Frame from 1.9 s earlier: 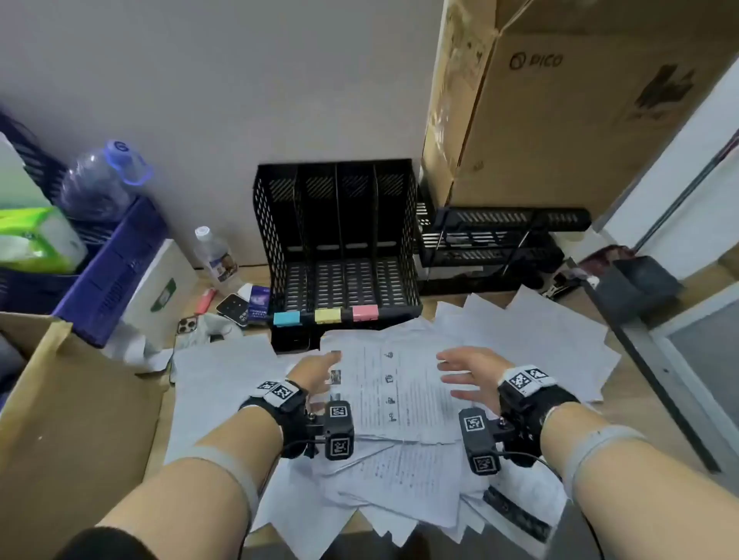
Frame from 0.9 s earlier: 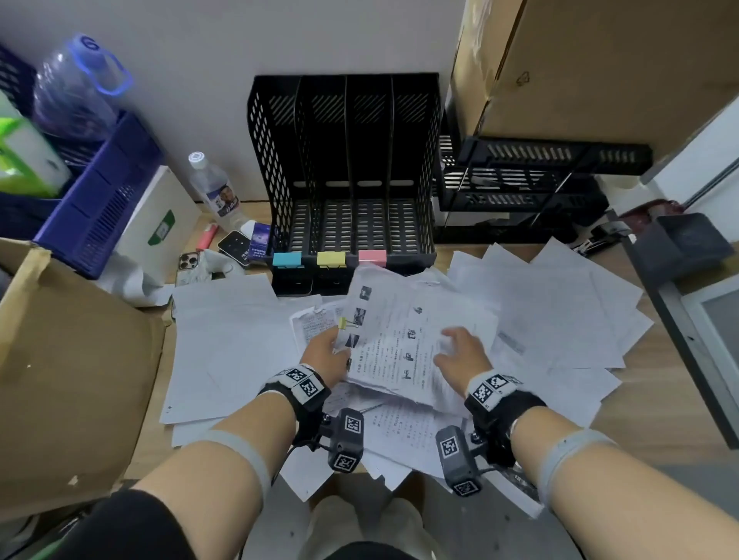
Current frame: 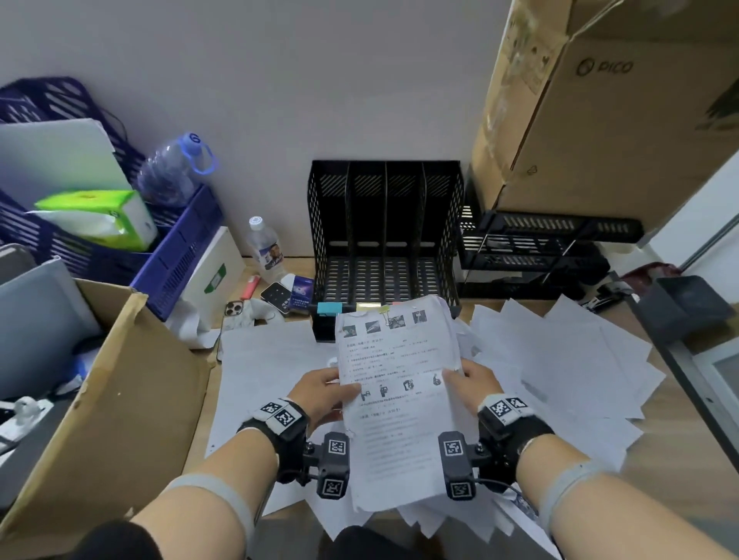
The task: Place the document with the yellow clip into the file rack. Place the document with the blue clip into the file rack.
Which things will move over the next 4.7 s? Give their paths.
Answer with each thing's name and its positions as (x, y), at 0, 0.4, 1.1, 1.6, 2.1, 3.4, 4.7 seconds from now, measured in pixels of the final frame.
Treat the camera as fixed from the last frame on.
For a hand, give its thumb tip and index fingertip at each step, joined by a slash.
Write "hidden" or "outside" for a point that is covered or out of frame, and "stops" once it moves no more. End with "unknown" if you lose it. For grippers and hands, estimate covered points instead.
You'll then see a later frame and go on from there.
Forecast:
yellow-clipped document with pictures: (400, 398) (341, 298) (356, 197) (368, 191) (359, 215) (353, 247) (353, 247)
blue-clipped document with dense print: hidden (417, 408) (417, 408) (417, 408) (417, 408) (370, 378) (337, 340)
left hand: (360, 389)/(361, 380) (317, 316)/(321, 329) (349, 274)/(338, 236) (363, 287)/(345, 258) (361, 294)/(362, 292) (331, 327)/(331, 328) (302, 329)/(307, 336)
right hand: (447, 370)/(441, 373) (386, 266)/(397, 264) (392, 178)/(364, 162) (396, 170)/(373, 154) (375, 219)/(373, 194) (413, 345)/(404, 347) (392, 331)/(404, 315)

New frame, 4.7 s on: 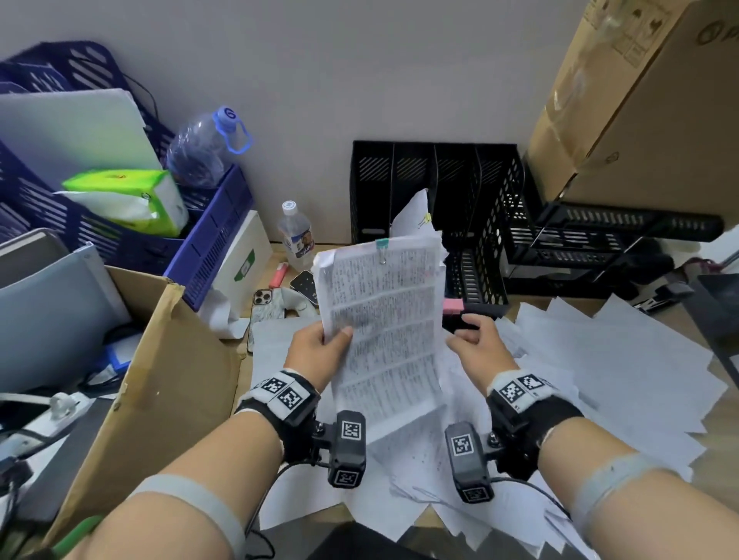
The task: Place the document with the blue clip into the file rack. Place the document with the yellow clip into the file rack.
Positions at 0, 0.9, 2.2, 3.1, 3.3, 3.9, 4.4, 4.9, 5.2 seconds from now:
blue-clipped document with dense print: (383, 341) (376, 189) (377, 240) stops
yellow-clipped text document: hidden (470, 412) (434, 419) (440, 410) (454, 409) (449, 353) (500, 261) (511, 219) (474, 212)
left hand: (349, 328)/(353, 335) (351, 244)/(353, 210) (379, 422)/(378, 412) (384, 351)/(381, 343) (385, 367)/(388, 363) (411, 366)/(409, 363) (435, 311)/(459, 286) (437, 294)/(443, 269) (401, 275)/(391, 238)
right hand: (447, 335)/(458, 316) (411, 164)/(385, 139) (440, 406)/(442, 406) (491, 368)/(484, 377) (508, 372)/(495, 368) (507, 329)/(500, 322) (440, 260)/(443, 288) (510, 231)/(508, 250) (483, 219)/(480, 224)

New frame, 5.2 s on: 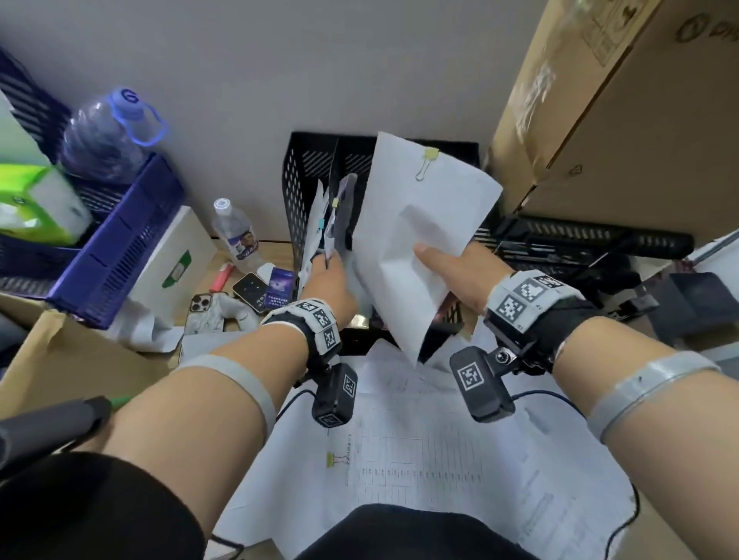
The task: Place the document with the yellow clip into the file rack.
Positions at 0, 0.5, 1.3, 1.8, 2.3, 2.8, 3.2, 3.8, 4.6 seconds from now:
yellow-clipped text document: (413, 231) (395, 186) (359, 242) (369, 251) (369, 251) (369, 251) (369, 251) (369, 251) (360, 226)
yellow-clipped document with a table: (416, 450) (416, 450) (416, 450) (416, 450) (401, 459) (400, 431) (404, 421) (431, 328) (440, 255)
left hand: (340, 292)/(332, 248) (332, 276)/(332, 235) (341, 294)/(342, 253) (334, 431)/(322, 414) (337, 435)/(332, 438) (339, 392)/(338, 382) (340, 386)/(339, 375) (400, 357)/(415, 361) (386, 291)/(374, 263)
right hand: (419, 243)/(421, 245) (381, 214)/(380, 225) (357, 307)/(344, 303) (388, 418)/(383, 409) (393, 439)/(397, 405) (439, 379)/(429, 390) (454, 380)/(441, 378) (360, 349)/(384, 338) (441, 275)/(438, 270)

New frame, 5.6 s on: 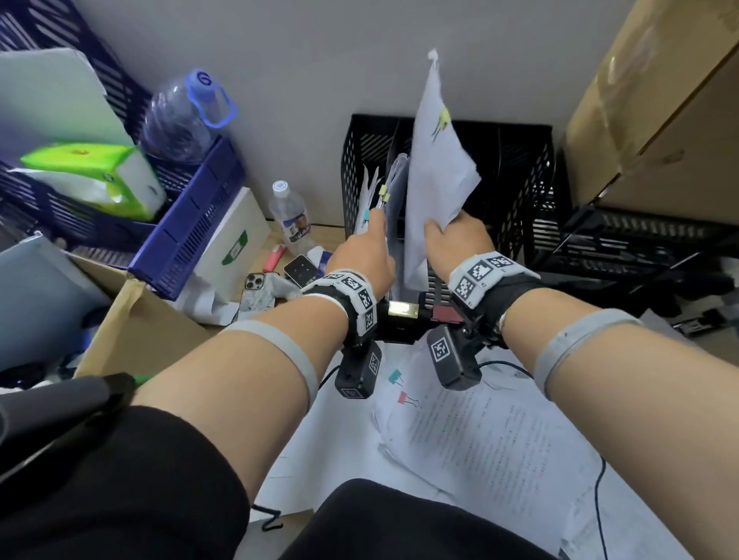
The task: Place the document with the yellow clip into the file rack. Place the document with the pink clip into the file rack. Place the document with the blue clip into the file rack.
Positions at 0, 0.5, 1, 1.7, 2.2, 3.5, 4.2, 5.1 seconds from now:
yellow-clipped document with a table: (436, 179) (430, 176) (413, 231) stops
pink-clipped text document: (485, 450) (485, 450) (485, 450) (484, 427) (458, 441) (548, 254) (505, 234) (456, 242)
left hand: (379, 254)/(382, 227) (382, 252)/(381, 231) (405, 304)/(395, 282) (407, 411)/(415, 407) (421, 366)/(434, 374) (501, 321)/(501, 281) (430, 281)/(419, 240) (417, 292)/(427, 282)
right hand: (435, 217)/(435, 226) (421, 230)/(420, 237) (425, 323)/(411, 320) (457, 437)/(461, 405) (507, 400)/(516, 370) (517, 275)/(510, 283) (524, 236)/(522, 241) (471, 280)/(456, 273)

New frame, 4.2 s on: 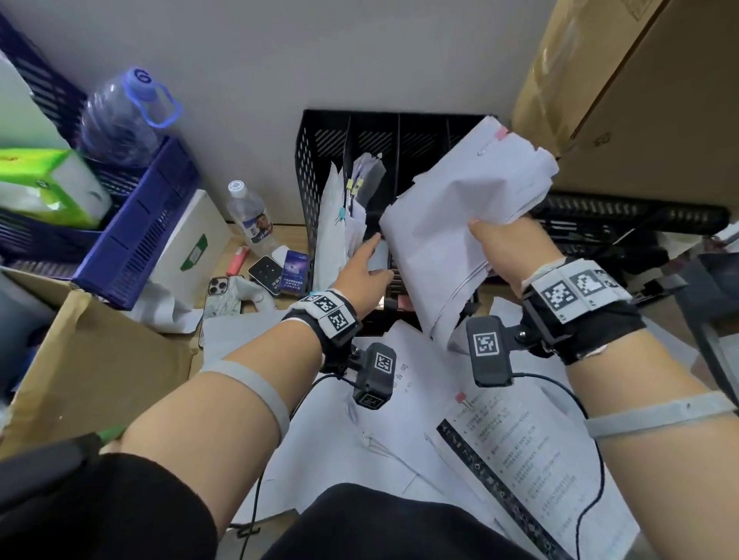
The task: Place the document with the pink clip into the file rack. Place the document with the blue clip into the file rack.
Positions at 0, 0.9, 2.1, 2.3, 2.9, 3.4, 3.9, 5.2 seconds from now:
blue-clipped document with dense print: (331, 231) (331, 231) (331, 231) (331, 231) (331, 231) (331, 231) (331, 231) (295, 209)
pink-clipped text document: (456, 219) (414, 231) (430, 239) stops
blue-clipped document with title page: (410, 387) (410, 387) (387, 401) (363, 389) (374, 410) (383, 298) (453, 211) (343, 168)
left hand: (391, 271)/(379, 232) (380, 283)/(389, 272) (320, 366)/(328, 366) (292, 348)/(303, 352) (315, 363)/(317, 356) (341, 318)/(341, 324) (396, 261)/(402, 231) (281, 248)/(292, 219)
right hand: (474, 220)/(473, 226) (430, 267)/(416, 261) (446, 406)/(460, 383) (428, 392)/(447, 358) (448, 392)/(442, 394) (450, 320)/(485, 298) (451, 197)/(456, 186) (355, 193)/(356, 213)

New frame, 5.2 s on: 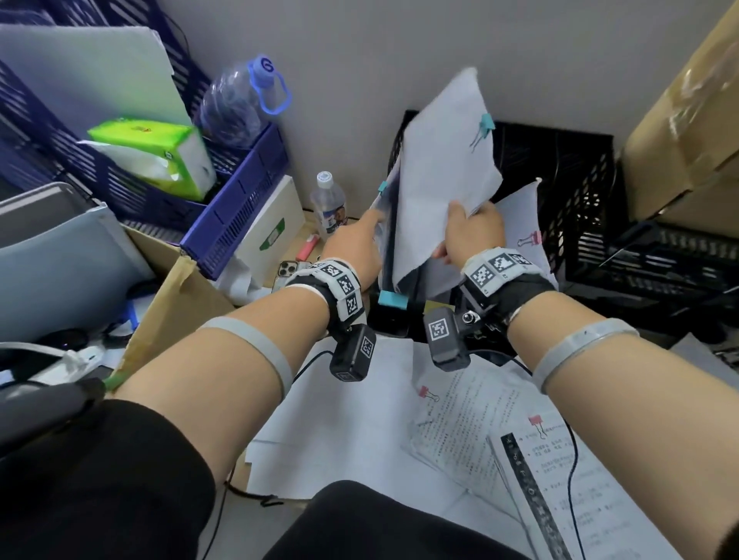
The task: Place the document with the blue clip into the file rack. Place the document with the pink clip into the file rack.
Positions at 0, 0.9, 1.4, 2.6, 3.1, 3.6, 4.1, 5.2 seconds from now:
blue-clipped document with dense print: (386, 208) (397, 200) (407, 236) hidden hidden hidden hidden hidden
blue-clipped document with title page: (442, 173) (420, 205) (419, 237) stops
pink-clipped document with black stripe: (572, 491) (572, 491) (572, 491) (545, 497) (517, 496) (493, 448) (626, 365) (626, 215)
left hand: (368, 244)/(381, 217) (382, 252)/(389, 201) (439, 341)/(439, 348) (456, 416)/(455, 414) (430, 415)/(415, 418) (456, 396)/(455, 397) (561, 392)/(578, 370) (490, 293)/(486, 259)
right hand: (455, 201)/(454, 221) (394, 282)/(394, 293) (479, 381)/(469, 386) (573, 447)/(585, 456) (558, 438)/(566, 450) (530, 415)/(577, 389) (612, 367)/(614, 363) (622, 223)/(611, 216)

